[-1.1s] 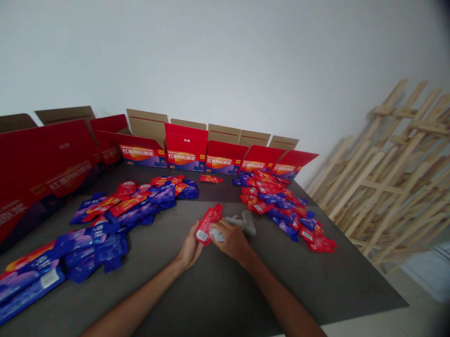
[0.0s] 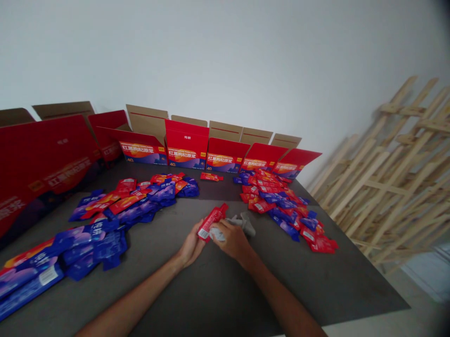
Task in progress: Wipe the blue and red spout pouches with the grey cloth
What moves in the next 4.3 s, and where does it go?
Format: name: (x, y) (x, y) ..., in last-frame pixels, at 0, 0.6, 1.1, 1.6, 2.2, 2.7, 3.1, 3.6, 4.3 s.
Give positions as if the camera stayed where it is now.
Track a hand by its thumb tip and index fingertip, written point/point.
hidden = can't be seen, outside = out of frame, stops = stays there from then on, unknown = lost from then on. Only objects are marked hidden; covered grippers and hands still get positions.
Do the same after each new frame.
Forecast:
red spout pouch: (212, 222) (215, 223) (211, 225) (210, 221) (214, 230) (212, 223) (214, 233) (212, 222) (212, 222)
left hand: (205, 220)/(213, 223) (212, 228)/(214, 217) (209, 222)/(213, 212) (205, 219)/(209, 210) (211, 224)/(217, 216) (208, 221)/(216, 219) (212, 226)/(219, 220) (208, 221)/(214, 217) (208, 221)/(214, 216)
right hand: (214, 236)/(210, 228) (233, 216)/(231, 209) (222, 227)/(218, 216) (211, 245)/(205, 236) (222, 224)/(219, 216) (209, 247)/(203, 237) (221, 225)/(219, 216) (207, 249)/(200, 239) (209, 244)/(203, 234)

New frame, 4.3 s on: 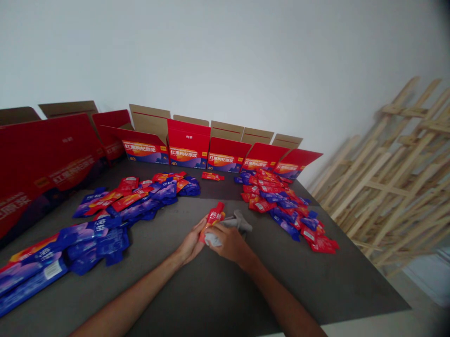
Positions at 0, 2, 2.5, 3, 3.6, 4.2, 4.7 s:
grey cloth: (230, 227) hidden hidden (233, 254) (233, 254) (233, 254) (229, 244)
blue spout pouch: hidden hidden hidden hidden hidden (153, 201) (203, 209)
left hand: (209, 219)/(215, 215) (207, 218)/(214, 213) (209, 219)/(218, 216) (201, 216)/(208, 218) (159, 212)/(152, 201) (158, 200)/(152, 199) (200, 214)/(194, 212)

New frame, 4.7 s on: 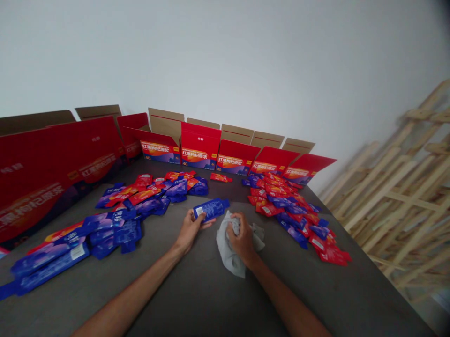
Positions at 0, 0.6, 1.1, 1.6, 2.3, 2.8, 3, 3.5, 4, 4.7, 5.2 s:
blue spout pouch: (210, 209) (224, 219) (226, 223) (226, 217) (223, 215) (224, 218) (222, 217) (221, 220) (210, 218) (217, 221) (218, 224)
left hand: (207, 213)/(202, 211) (214, 223)/(224, 219) (217, 224)/(226, 219) (214, 221)/(221, 217) (211, 218)/(218, 213) (211, 218)/(220, 215) (210, 218)/(219, 215) (213, 222)/(219, 218) (211, 218)/(213, 209) (212, 219)/(218, 211) (216, 223)/(222, 215)
right hand: (231, 224)/(231, 218) (222, 229)/(219, 224) (235, 219)/(233, 214) (222, 230)/(219, 226) (221, 232)/(217, 228) (236, 219)/(233, 214) (228, 226)/(224, 222) (224, 233)/(218, 230) (232, 228)/(229, 224) (220, 235)/(216, 230) (221, 234)/(216, 230)

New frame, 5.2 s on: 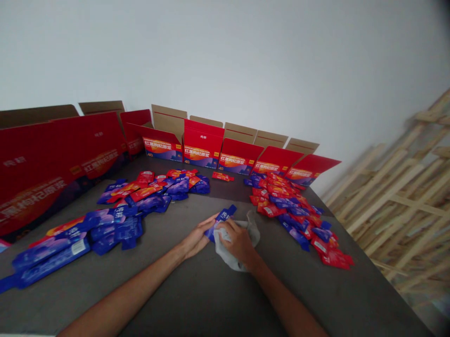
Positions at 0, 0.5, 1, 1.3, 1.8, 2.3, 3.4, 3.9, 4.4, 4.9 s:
grey cloth: (234, 245) (240, 244) (230, 250) (240, 245) (229, 252) (238, 245) (248, 253) (264, 218) (273, 198) (253, 240)
left hand: (217, 221)/(224, 214) (219, 223)/(229, 218) (217, 221)/(226, 216) (220, 223)/(229, 217) (216, 223)/(222, 212) (217, 222)/(223, 212) (216, 220)/(222, 212) (221, 227)/(227, 224) (221, 229)/(227, 225) (213, 219)/(218, 224)
right hand: (221, 233)/(217, 229) (233, 222)/(230, 218) (215, 241)/(211, 235) (233, 221)/(230, 218) (212, 247)/(207, 242) (227, 229)/(222, 224) (230, 225)/(232, 229) unknown

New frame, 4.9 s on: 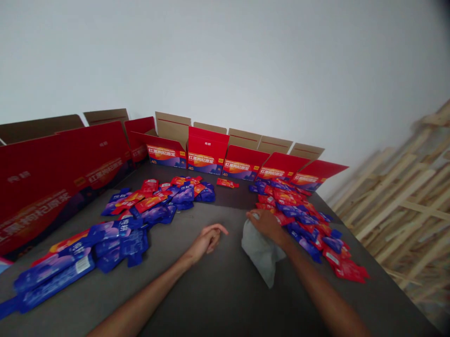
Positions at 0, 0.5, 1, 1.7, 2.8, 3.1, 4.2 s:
grey cloth: (262, 251) (254, 267) (255, 267) (246, 259) (244, 275) (251, 261) (250, 266)
blue spout pouch: hidden hidden hidden (231, 236) (240, 233) (236, 243) (237, 234)
left hand: (220, 230)/(225, 235) (174, 219)/(168, 209) unknown
right hand: (247, 213)/(249, 217) (236, 234)/(235, 238) (239, 234)/(236, 237) (246, 233)/(244, 228) (237, 245)/(233, 241) (251, 232)/(248, 229) (247, 235)/(244, 233)

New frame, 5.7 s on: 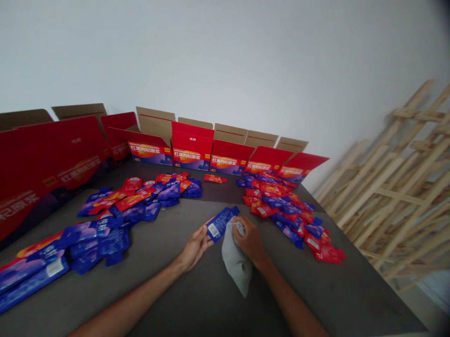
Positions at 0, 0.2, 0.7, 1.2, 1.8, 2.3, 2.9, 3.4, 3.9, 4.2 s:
grey cloth: (237, 256) (235, 261) (235, 261) (234, 264) (234, 266) (234, 270) (234, 267) (234, 268) (233, 276) (231, 270)
blue spout pouch: (221, 223) (221, 222) (221, 222) (222, 222) (222, 234) (210, 233) (210, 239) (211, 239) (211, 237) (209, 240)
left hand: (207, 224)/(216, 217) (207, 224)/(216, 217) (207, 224)/(216, 217) (206, 222)/(219, 219) (216, 241)/(220, 226) (210, 226)/(217, 228) (211, 227)/(222, 233) (213, 228)/(223, 234) (212, 226)/(223, 232) (212, 228)/(220, 234)
right hand: (235, 227)/(232, 223) (229, 234)/(225, 230) (229, 233)/(226, 230) (226, 236)/(223, 233) (225, 247)/(220, 243) (219, 251)/(213, 247) (225, 240)/(220, 237) (224, 240)/(220, 236) (215, 258)/(209, 253) (221, 242)/(217, 238)

